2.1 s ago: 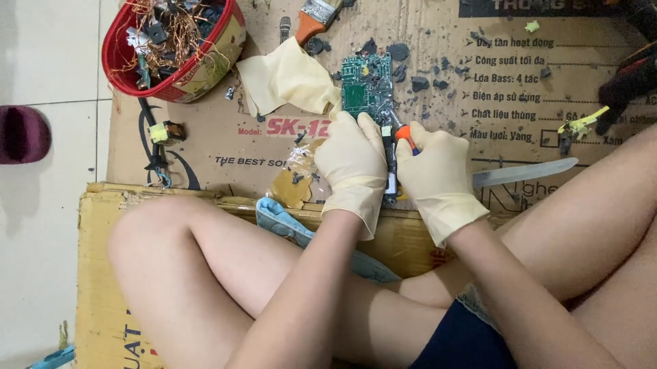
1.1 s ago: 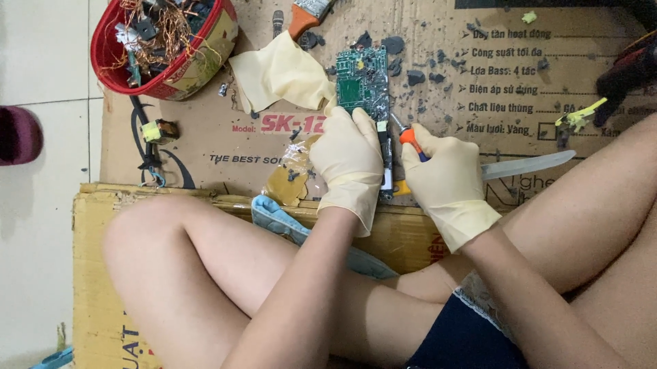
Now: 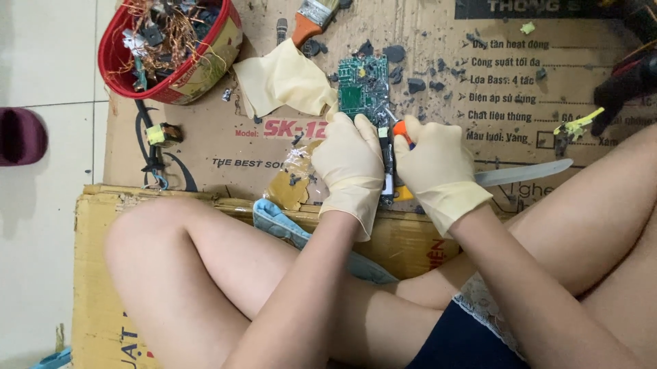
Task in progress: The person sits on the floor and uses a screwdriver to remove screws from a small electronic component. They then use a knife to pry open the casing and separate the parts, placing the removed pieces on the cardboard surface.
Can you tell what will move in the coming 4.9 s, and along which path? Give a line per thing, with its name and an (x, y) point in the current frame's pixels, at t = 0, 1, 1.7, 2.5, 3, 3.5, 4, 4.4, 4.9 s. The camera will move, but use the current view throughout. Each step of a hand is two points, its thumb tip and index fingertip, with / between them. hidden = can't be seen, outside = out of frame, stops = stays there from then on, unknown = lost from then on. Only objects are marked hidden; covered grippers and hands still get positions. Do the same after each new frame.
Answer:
green circuit board: (372, 118) (377, 98) (378, 86) (375, 84) (377, 83) (374, 92) (396, 77) (424, 61) (412, 58)
orange and blue screwdriver: (402, 133) (420, 124) (412, 124) (416, 118) (414, 97) (473, 96) (490, 80) (459, 87) (514, 66)
left hand: (362, 118)/(349, 129) (362, 96)/(353, 113) (363, 85)/(353, 100) (360, 84)/(352, 99) (361, 79)/(352, 98) (417, 99)/(351, 110) (371, 88)/(364, 78) (391, 71)/(394, 57) (382, 71)/(381, 61)
right hand: (397, 138)/(405, 115) (413, 136)/(413, 130) (407, 138)/(408, 141) (409, 133)/(412, 118) (410, 105)/(412, 98) (455, 114)/(461, 118) (481, 108)/(500, 81) (459, 115)/(467, 113) (496, 95)/(503, 103)

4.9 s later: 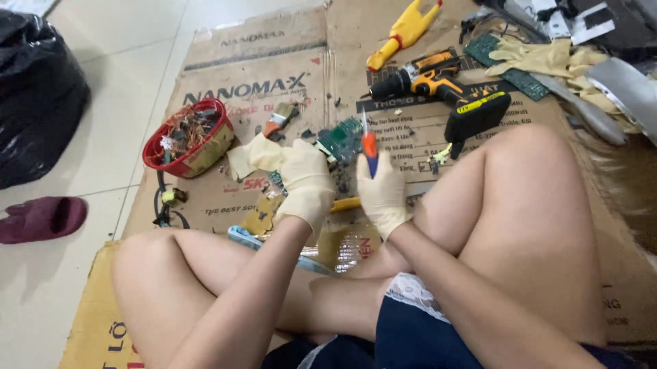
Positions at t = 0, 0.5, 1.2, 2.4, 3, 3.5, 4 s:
green circuit board: (323, 153) (320, 154) (314, 153) (293, 180) (295, 171) (315, 179) (314, 188)
orange and blue screwdriver: (370, 149) (346, 163) (349, 170) (357, 158) stops
left hand: (308, 160)/(306, 154) (313, 174)/(300, 158) (318, 178)/(295, 164) (283, 178)/(278, 193) (292, 174)/(296, 191) (321, 195)/(310, 218) (337, 186)/(327, 198)
right hand: (359, 159)/(367, 165) (341, 173)/(356, 168) (345, 177)/(365, 183) (286, 207)/(323, 209) (302, 195)/(316, 208) (325, 221)/(333, 230) (326, 216)/(339, 232)

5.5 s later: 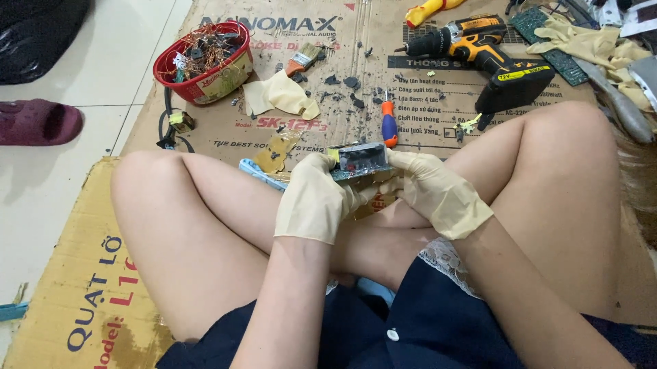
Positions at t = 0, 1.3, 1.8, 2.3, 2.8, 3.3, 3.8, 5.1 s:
green circuit board: (347, 166) (320, 147) (318, 136) (308, 141) (298, 131) (298, 131) (290, 138) (302, 144)
left hand: (329, 166)/(326, 170) (320, 177)/(315, 176) (315, 178)/(310, 177) (318, 136)/(309, 140) (306, 140)/(328, 146) (315, 134)/(311, 144) (293, 133)/(297, 140) (325, 133)/(325, 153)
right hand: (377, 151)/(376, 150) (371, 163)/(375, 155) (353, 167)/(362, 167) (374, 160)/(377, 152) (347, 167)/(361, 160) (351, 172)/(360, 164) (375, 159)/(382, 157) (389, 136)/(382, 142)

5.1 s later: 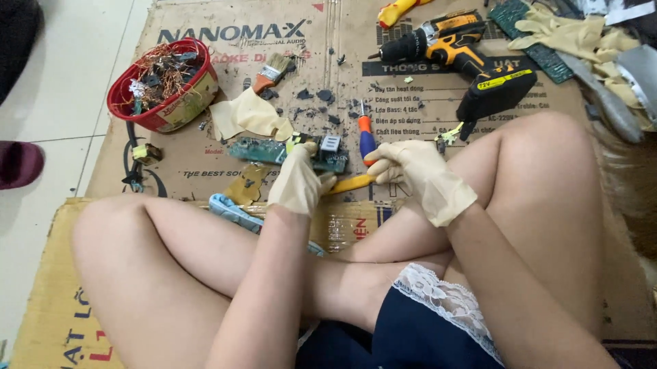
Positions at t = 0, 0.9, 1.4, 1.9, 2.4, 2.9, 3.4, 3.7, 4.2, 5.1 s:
green circuit board: (288, 154) (302, 138) (296, 157) (281, 165) (283, 174) stops
orange and blue screwdriver: (365, 134) (381, 125) (380, 146) (359, 154) (345, 151) (336, 151) (350, 157) (338, 158) (345, 158) (340, 161)
left hand: (311, 142)/(313, 161) (299, 153)/(289, 118) (298, 168)/(296, 131) (300, 131)/(300, 141) (305, 141)/(298, 154) (306, 143)/(298, 156) (306, 146)/(298, 158) stops
right hand: (378, 150)/(370, 155) (379, 131)/(380, 146) (374, 151)/(372, 163) (360, 166)/(358, 163) (356, 172)/(358, 167) (339, 174)/(353, 178) (363, 174)/(362, 174) (349, 178)/(351, 177) (355, 176)/(357, 177) (346, 196)/(348, 182)

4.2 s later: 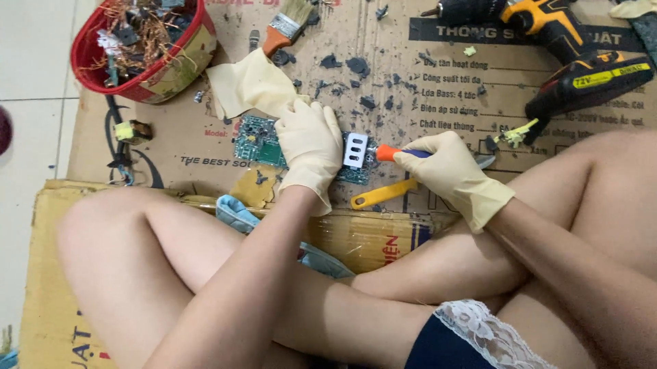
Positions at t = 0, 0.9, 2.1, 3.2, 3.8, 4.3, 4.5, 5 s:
green circuit board: (303, 150) (306, 148) (308, 144) (309, 144) (327, 145) (328, 173) (335, 162) (336, 179)
orange and blue screwdriver: (395, 154) (380, 155) (387, 173) (380, 177) (406, 181) (441, 189) (463, 180) (438, 155)
left hand: (331, 109)/(320, 120) (329, 110)/(320, 119) (333, 112)/(323, 118) (335, 108)/(324, 114) (336, 180)/(339, 121) (362, 130)/(350, 113) (360, 106)/(343, 107) (341, 148)/(331, 171)
right hand: (399, 158)/(400, 156) (384, 182)/(389, 164) (386, 179)/(388, 190) (378, 180)/(374, 197) (397, 186)/(399, 197) (430, 201)/(431, 198) (451, 193)/(451, 191) (442, 157)/(445, 158)

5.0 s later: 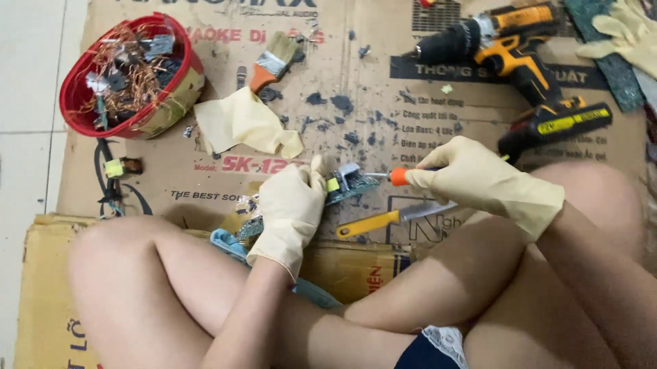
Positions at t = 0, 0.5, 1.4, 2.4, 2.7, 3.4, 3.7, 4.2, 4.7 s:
green circuit board: (313, 199) (300, 207) (309, 207) (307, 206) (309, 206) (311, 207) (305, 209) (308, 210) (302, 207)
orange and blue screwdriver: (407, 177) (375, 173) (369, 178) (380, 170) (375, 167) (364, 186) (353, 187) (378, 172) (368, 176)
left hand: (317, 169)/(308, 190) (340, 170)/(317, 194) (334, 183)/(333, 180) (335, 187)/(329, 182) (335, 189)/(330, 185) (337, 188)/(334, 183) (334, 189)/(329, 187) stops
right hand: (410, 181)/(414, 180) (368, 165)/(393, 175) (368, 175)/(380, 178) (384, 157)/(395, 162) (372, 154)/(383, 161) (355, 176)/(375, 168) (346, 183)/(365, 182) (373, 161)/(390, 172) (362, 163)/(380, 169)

